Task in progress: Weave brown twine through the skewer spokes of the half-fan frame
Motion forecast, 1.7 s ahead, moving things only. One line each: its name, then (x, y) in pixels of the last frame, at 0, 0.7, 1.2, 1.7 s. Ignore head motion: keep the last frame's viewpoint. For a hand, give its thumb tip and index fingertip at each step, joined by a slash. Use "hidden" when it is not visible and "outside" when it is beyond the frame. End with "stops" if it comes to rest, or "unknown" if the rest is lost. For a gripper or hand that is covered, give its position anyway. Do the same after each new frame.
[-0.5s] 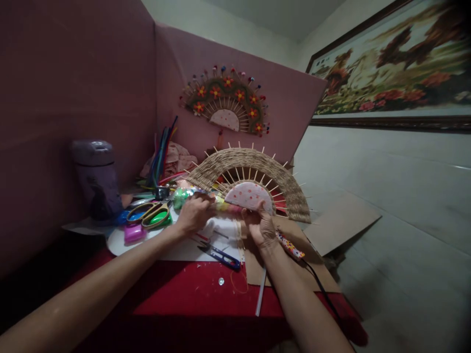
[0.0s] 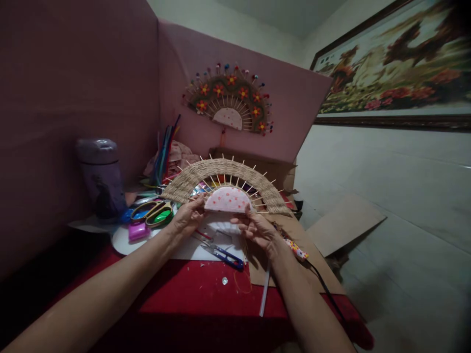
woven twine half-fan with skewer spokes: (227, 185) (220, 194) stops
left hand: (207, 197)/(209, 194) (205, 205)/(207, 201) (178, 224)/(187, 219) (170, 215)/(171, 212)
right hand: (245, 204)/(239, 214) (223, 228)/(223, 201) (231, 214)/(226, 196) (231, 215)/(226, 197)

